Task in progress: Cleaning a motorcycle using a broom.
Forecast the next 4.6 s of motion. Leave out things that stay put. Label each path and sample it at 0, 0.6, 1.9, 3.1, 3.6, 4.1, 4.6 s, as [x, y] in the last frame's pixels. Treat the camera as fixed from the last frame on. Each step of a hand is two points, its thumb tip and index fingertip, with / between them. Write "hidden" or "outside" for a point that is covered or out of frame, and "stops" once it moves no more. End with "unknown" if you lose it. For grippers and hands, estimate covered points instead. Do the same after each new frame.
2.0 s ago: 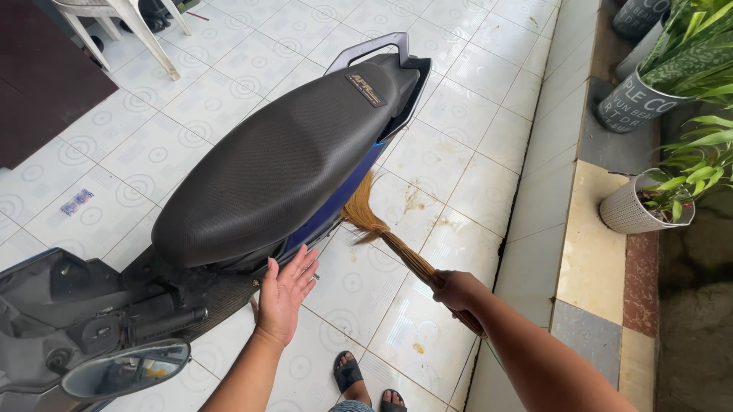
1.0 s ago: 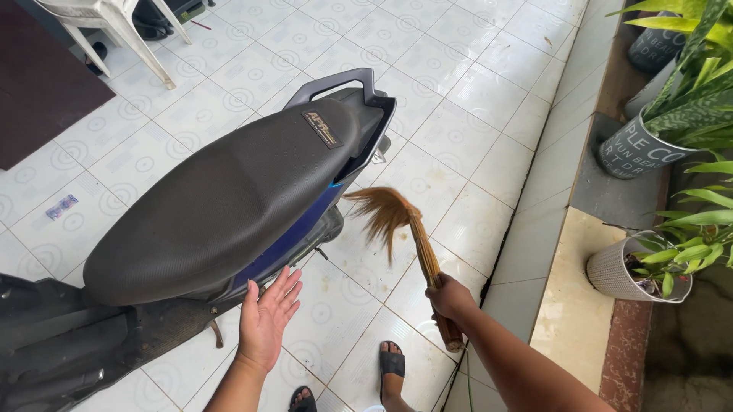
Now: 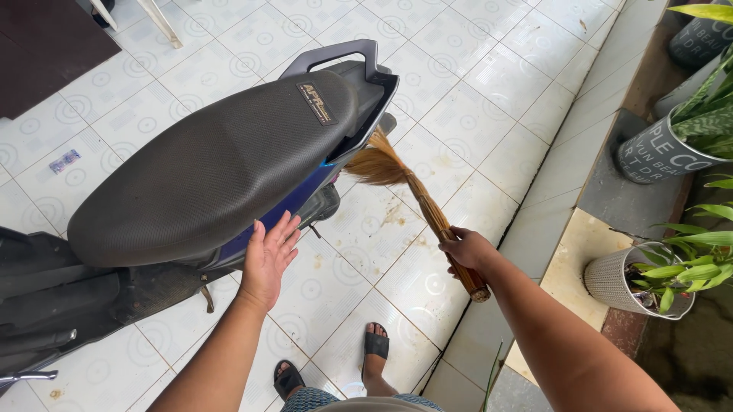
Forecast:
straw hand broom: [425, 205] [431, 224] outside outside outside outside outside
left hand: [253, 220]/[288, 212] [229, 260]/[266, 249] outside outside outside outside outside
right hand: [441, 246]/[449, 229] [459, 276]/[464, 250] outside outside outside outside outside

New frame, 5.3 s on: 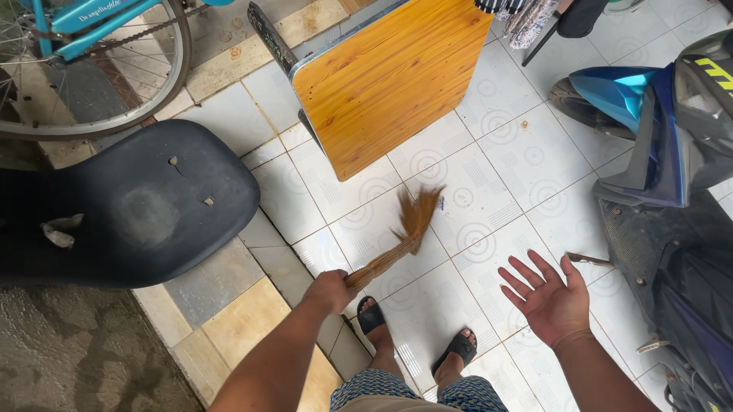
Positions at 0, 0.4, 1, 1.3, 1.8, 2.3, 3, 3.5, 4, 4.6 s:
straw hand broom: [387, 259] [311, 251] [413, 314] [428, 297] [365, 199] [388, 206] [387, 181] [394, 262] [414, 242] [396, 180]
small purple and white wrapper: [440, 203] [440, 203] [440, 203] [440, 203] [440, 203] [440, 203] [440, 203] [440, 203] [555, 338] [555, 339]
left hand: [355, 291]/[347, 282] [263, 302]/[256, 290] [374, 350]/[367, 355] [362, 331]/[357, 312] [319, 219]/[314, 212] [350, 221]/[346, 217] [331, 184]/[333, 172] [352, 260]/[352, 253] [346, 218]/[354, 211] [363, 187]/[359, 180]
right hand: [566, 255]/[528, 252] [576, 259]/[538, 254] [646, 312]/[594, 298] [657, 329]/[605, 313] [662, 339]/[608, 311] [610, 380]/[566, 345] [579, 384]/[541, 349] [580, 406]/[540, 370] [575, 404]/[536, 368] [579, 410]/[540, 374]

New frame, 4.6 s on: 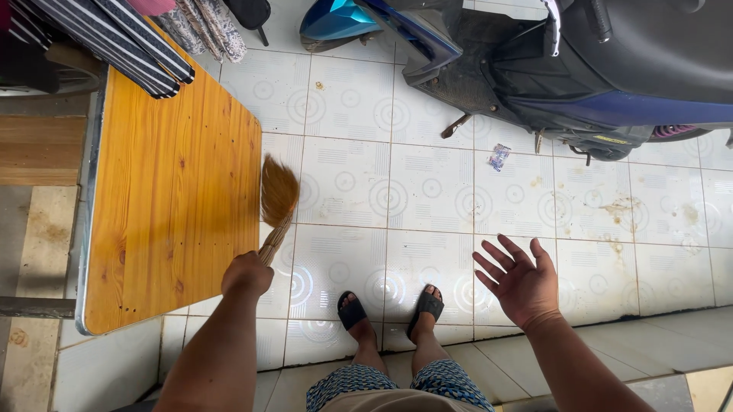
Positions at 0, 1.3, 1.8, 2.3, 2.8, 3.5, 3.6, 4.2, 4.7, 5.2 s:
straw hand broom: [276, 232] [271, 183] [288, 136] [215, 91] [277, 113] [256, 119] [256, 126] [360, 151] [258, 86] [268, 66]
left hand: [263, 270]/[256, 266] [254, 222]/[247, 220] [234, 181]/[230, 177] [202, 116]/[197, 124] [256, 133]/[247, 131] [236, 149]/[225, 152] [240, 156]/[228, 159] [303, 169]/[302, 162] [198, 117]/[195, 104] [251, 88]/[239, 90]
right hand: [534, 240]/[497, 236] [495, 135]/[460, 146] [505, 104]/[467, 115] [474, 97]/[443, 101] [456, 121]/[426, 124] [472, 132]/[443, 130] [478, 133]/[448, 130] [496, 151]/[465, 150] [500, 135]/[467, 133] [486, 154]/[457, 151]

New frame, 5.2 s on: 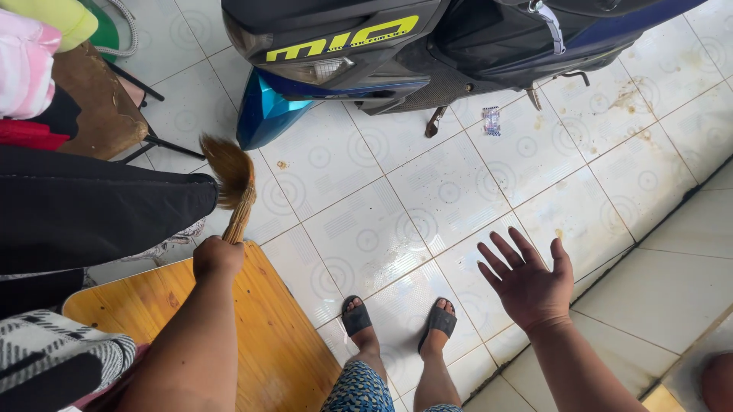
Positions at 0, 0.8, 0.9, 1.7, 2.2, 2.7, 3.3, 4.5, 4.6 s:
straw hand broom: [242, 208] [336, 198] [317, 195] [461, 255] [334, 293] [480, 292] [477, 309] [284, 212] [308, 213]
left hand: [240, 243]/[227, 249] [293, 250]/[282, 230] [283, 251]/[271, 235] [411, 302]/[398, 281] [331, 343]/[326, 368] [455, 334]/[439, 340] [477, 352]/[465, 353] [268, 253]/[256, 269] [295, 250]/[286, 260]
right hand: [556, 238]/[507, 228] [594, 256]/[539, 240] [599, 258]/[543, 241] [677, 283]/[606, 260] [677, 278]/[608, 257] [721, 309]/[645, 282] outside/[673, 296] [669, 274]/[599, 248] [665, 280]/[595, 252]

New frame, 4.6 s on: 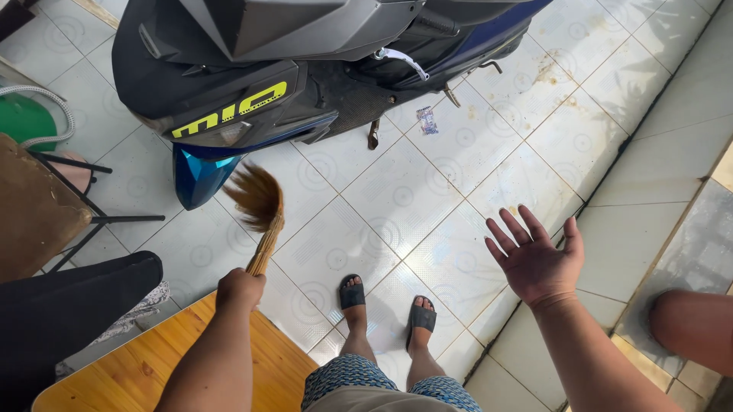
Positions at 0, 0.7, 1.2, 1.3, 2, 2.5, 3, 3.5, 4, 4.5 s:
straw hand broom: [267, 239] [319, 234] [381, 227] [409, 219] [445, 138] [504, 138] [408, 198] [530, 158] [413, 212] [377, 271]
small purple and white wrapper: [427, 120] [427, 120] [427, 120] [427, 120] [427, 120] [574, 84] [528, 120] stops
left hand: [262, 277]/[256, 288] [275, 292]/[265, 281] [350, 262]/[340, 259] [369, 255]/[358, 249] [440, 173]/[428, 178] [465, 182]/[451, 180] [402, 242]/[389, 246] [509, 192]/[494, 196] [375, 268]/[360, 268] [382, 303]/[376, 315]
right hand: [573, 216]/[518, 206] [548, 256]/[499, 238] [616, 266]/[558, 242] [632, 252]/[571, 232] outside/[669, 137] outside/[675, 103] [723, 72]/[653, 88] [724, 74]/[654, 87] [718, 128]/[651, 135] [683, 247]/[616, 235]

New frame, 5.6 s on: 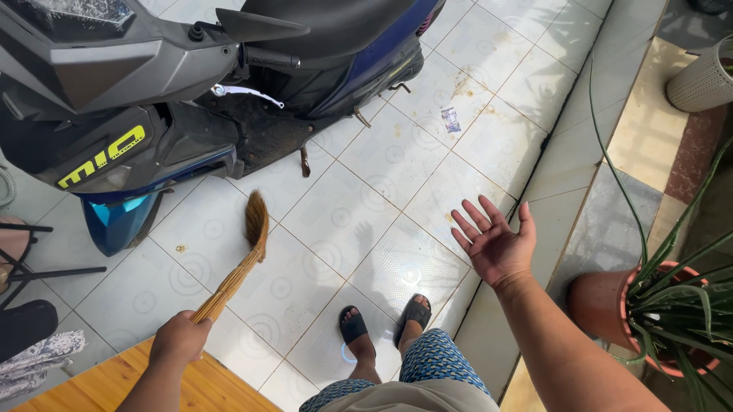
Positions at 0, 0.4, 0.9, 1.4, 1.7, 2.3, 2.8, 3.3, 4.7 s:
straw hand broom: [242, 270] [289, 224] [442, 162] [475, 120] [394, 139] [461, 64] [463, 35] [486, 66] [448, 151]
left hand: [208, 321]/[199, 318] [283, 256]/[279, 269] [442, 192]/[431, 194] [436, 167]/[423, 161] [381, 185]/[370, 184] [435, 85]/[422, 86] [434, 68]/[425, 65] [444, 63]/[437, 61] [432, 124]/[427, 115]
right hand: [526, 201]/[478, 196] [546, 131]/[499, 138] [616, 76]/[565, 93] [627, 58]/[576, 77] [630, 56]/[580, 72] [638, 61]/[591, 70] [634, 49]/[589, 59] [649, 119]/[608, 120] [514, 296]/[498, 271]

